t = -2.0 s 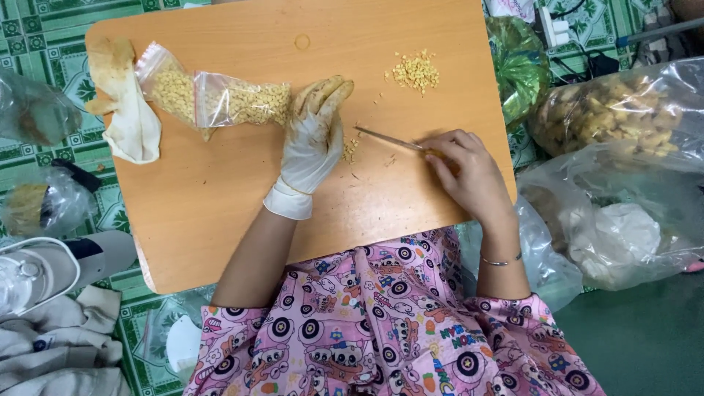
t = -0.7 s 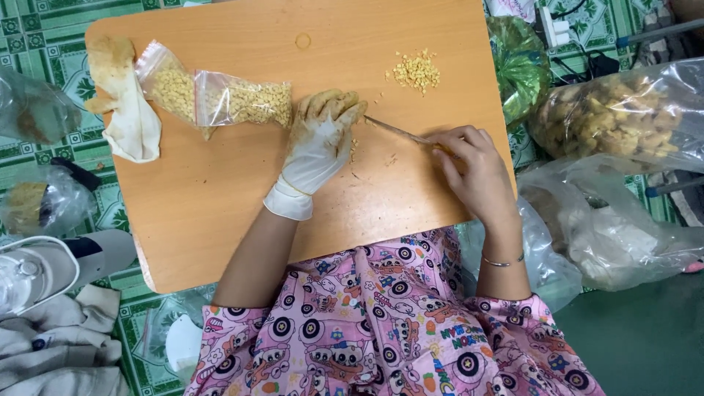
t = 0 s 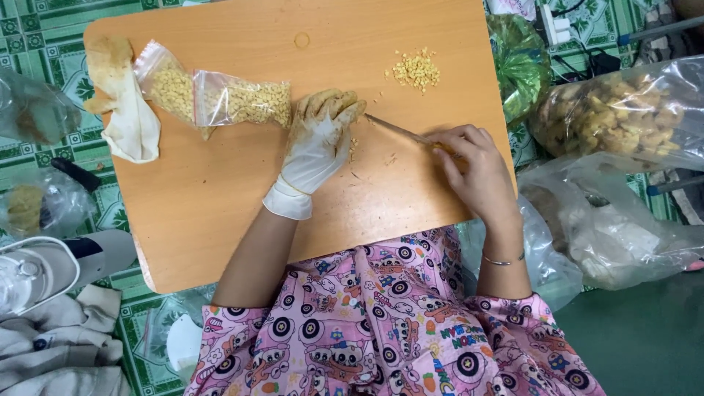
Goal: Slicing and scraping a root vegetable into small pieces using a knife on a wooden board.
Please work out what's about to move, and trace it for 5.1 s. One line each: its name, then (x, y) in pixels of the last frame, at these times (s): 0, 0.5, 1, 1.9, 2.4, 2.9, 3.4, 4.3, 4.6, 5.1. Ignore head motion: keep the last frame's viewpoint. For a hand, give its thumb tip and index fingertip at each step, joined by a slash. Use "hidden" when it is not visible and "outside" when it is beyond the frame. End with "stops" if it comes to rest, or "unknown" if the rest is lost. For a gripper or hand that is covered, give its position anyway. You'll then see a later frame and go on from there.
left hand: (346, 128)/(363, 103) (345, 127)/(362, 103) (346, 127)/(363, 103) (351, 129)/(366, 102) (374, 134)/(368, 99) (365, 140)/(371, 112) (355, 114)/(353, 85) (349, 131)/(367, 90) (348, 132)/(367, 96) (353, 132)/(371, 96)
right hand: (439, 152)/(430, 142) (444, 144)/(438, 134) (440, 150)/(435, 140) (434, 139)/(427, 129) (430, 135)/(424, 128) (432, 136)/(423, 126) (433, 135)/(424, 127) (431, 135)/(420, 124) (432, 135)/(420, 125) (439, 138)/(429, 126)

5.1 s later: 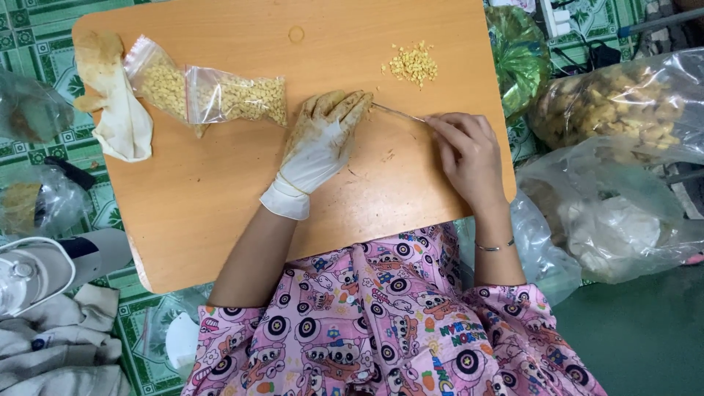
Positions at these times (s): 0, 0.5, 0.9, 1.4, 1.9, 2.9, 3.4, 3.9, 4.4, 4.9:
knife with yellow handle: (426, 122) (424, 126) (426, 114) (427, 112) (426, 111) (430, 113) (415, 122) (386, 133) (375, 140) (374, 139)
left hand: (350, 129)/(368, 92) (371, 124)/(366, 94) (363, 110)/(365, 82) (359, 125)/(371, 95) (366, 116)/(374, 91) (360, 122)/(370, 88) (337, 105)/(357, 76) (338, 109)/(353, 76) (342, 109)/(362, 83) (344, 110)/(357, 83)
right hand: (438, 134)/(428, 122) (437, 136)/(422, 125) (440, 127)/(425, 115) (438, 124)/(425, 115) (437, 120)/(425, 113) (435, 116)/(427, 104) (422, 123)/(418, 120) (390, 145)/(390, 141) (375, 143)/(375, 142) (376, 142)/(375, 141)

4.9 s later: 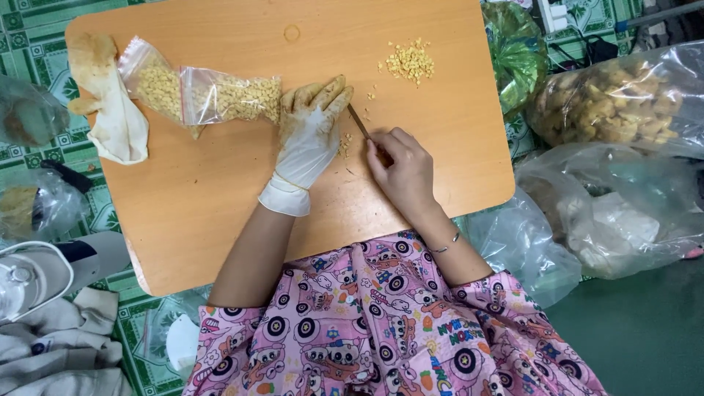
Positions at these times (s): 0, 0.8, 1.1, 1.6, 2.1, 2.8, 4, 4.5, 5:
knife with yellow handle: (368, 139) (380, 133) (377, 137) (406, 106) (413, 123) (415, 124) (399, 173) (407, 160) (418, 130)
small batch of diced yellow root bits: (344, 144) (344, 144) (344, 144) (344, 144) (344, 144) (344, 144) (344, 144) (326, 137) (335, 130)
left hand: (339, 110)/(350, 83) (335, 117)/(351, 82) (335, 102)/(342, 67) (340, 119)/(354, 84) (340, 119)/(352, 85) (330, 124)/(346, 82) (300, 95)/(300, 63) (301, 95)/(304, 66) (309, 97)/(319, 76)
right hand: (370, 142)/(369, 141) (385, 142)/(386, 142) (378, 141)/(383, 142) (411, 114)/(412, 114) (426, 149)/(433, 133) (424, 156)/(437, 143) (419, 188)/(414, 171) (423, 177)/(419, 158) (436, 152)/(431, 135)

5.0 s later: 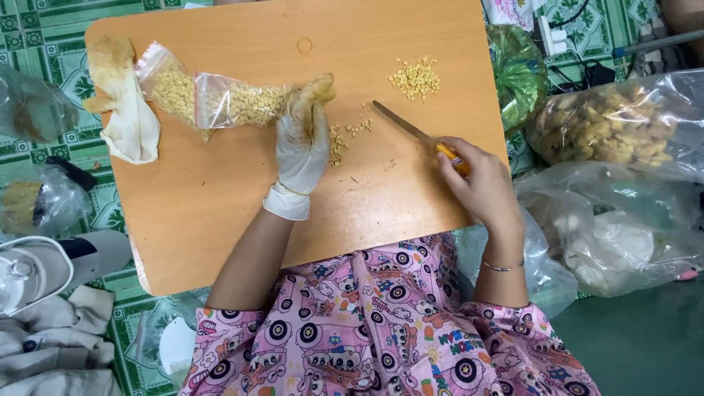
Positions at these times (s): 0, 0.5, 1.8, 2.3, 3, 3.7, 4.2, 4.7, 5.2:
knife with yellow handle: (425, 139) (405, 135) (436, 140) (446, 131) (446, 133) (438, 134) (432, 144) (420, 148) (419, 149)
left hand: (321, 103)/(333, 83) (334, 107)/(339, 93) (337, 113)/(339, 92) (333, 109)/(340, 94) (334, 109)/(339, 94) (338, 110)/(336, 98) stops
right hand: (442, 161)/(437, 144) (421, 155)/(414, 135) (451, 159)/(454, 141) (461, 149)/(464, 132) (462, 154)/(464, 134) (452, 154)/(449, 136) (446, 164)/(446, 148) (440, 168)/(439, 151) (438, 168)/(438, 151)

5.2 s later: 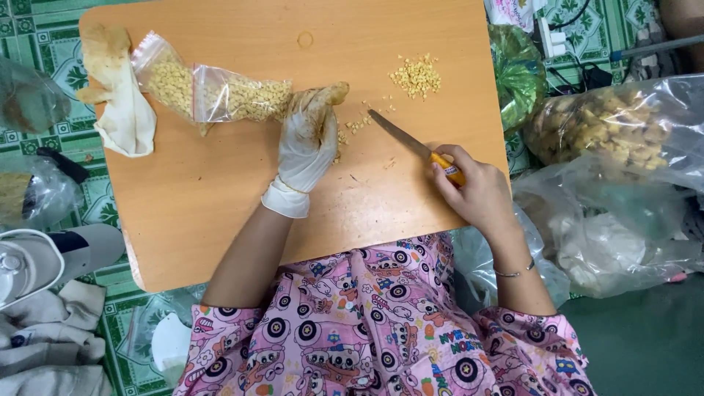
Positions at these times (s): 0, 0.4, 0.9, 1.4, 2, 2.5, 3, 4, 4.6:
knife with yellow handle: (420, 148) (419, 152) (424, 151) (426, 143) (410, 140) (421, 134) (399, 150) (399, 158) (395, 165)
left hand: (343, 104)/(337, 96) (344, 106)/(342, 95) (340, 106)/(342, 94) (345, 106)/(337, 97) (349, 106)/(340, 101) (349, 109)/(339, 98) (335, 115)/(342, 98) (348, 111)/(343, 90) (347, 124)/(357, 96)
right hand: (438, 168)/(439, 151) (438, 169)/(438, 154) (443, 170)/(441, 154) (443, 164)/(442, 146) (425, 161)/(421, 144) (433, 155)/(438, 150) (421, 173)/(422, 163) (419, 178)/(421, 165) (406, 185)/(412, 169)

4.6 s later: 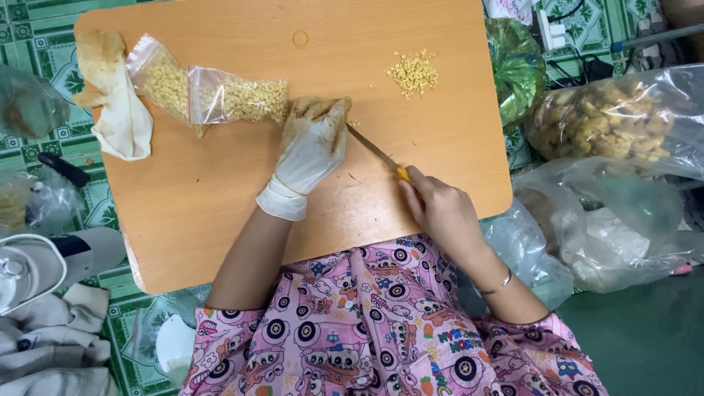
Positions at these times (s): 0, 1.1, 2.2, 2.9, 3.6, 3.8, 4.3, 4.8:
knife with yellow handle: (392, 165) (392, 162) (398, 158) (402, 153) (406, 150) (420, 137) (407, 139) (406, 140)
left hand: (343, 124)/(353, 96) (342, 122)/(351, 94) (350, 125)/(352, 90) (342, 126)/(357, 98) (340, 126)/(345, 86) (331, 116)/(345, 82) (347, 122)/(342, 92) (347, 123)/(342, 92)
right hand: (403, 184)/(409, 168) (408, 183)/(409, 170) (416, 181)/(410, 168) (420, 172)/(419, 156) (425, 170)/(423, 153) (439, 160)/(437, 141) (426, 163)/(420, 141) (423, 164)/(418, 142)

